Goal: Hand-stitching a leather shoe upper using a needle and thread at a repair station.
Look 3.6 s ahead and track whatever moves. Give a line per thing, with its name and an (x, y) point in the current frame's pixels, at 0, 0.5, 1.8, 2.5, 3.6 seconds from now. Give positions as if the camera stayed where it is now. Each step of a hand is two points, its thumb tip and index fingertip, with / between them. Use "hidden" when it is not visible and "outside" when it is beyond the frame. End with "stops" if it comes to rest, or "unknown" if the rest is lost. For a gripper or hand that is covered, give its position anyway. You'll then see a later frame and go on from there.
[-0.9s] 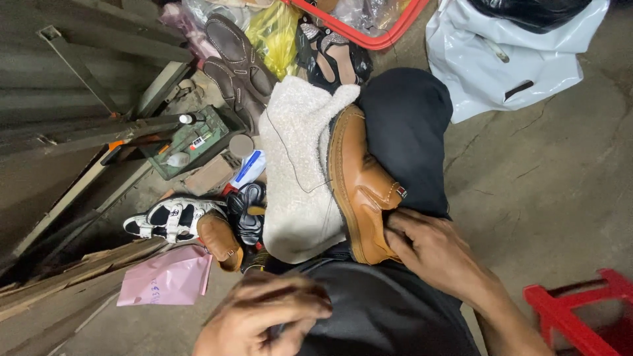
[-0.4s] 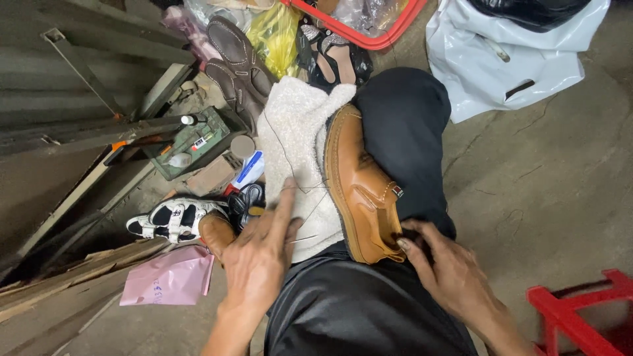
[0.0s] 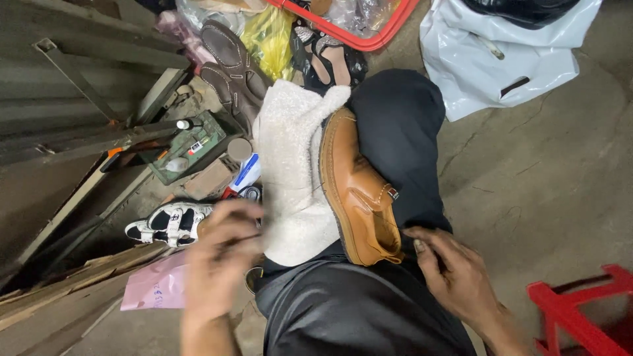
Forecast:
wooden-handled stitching needle: (214, 257) (140, 271) hidden hidden hidden
dark stitching thread: (292, 192) (251, 205) (286, 205) (289, 204) (299, 201)
left hand: (265, 244)/(261, 241) (73, 252)/(91, 263) (313, 223)/(322, 202) (320, 213)/(322, 196) (284, 234)/(279, 205)
right hand: (421, 249)/(409, 233) (435, 225)/(456, 247) (412, 231)/(435, 252) (383, 227)/(373, 218) (349, 230)/(353, 228)

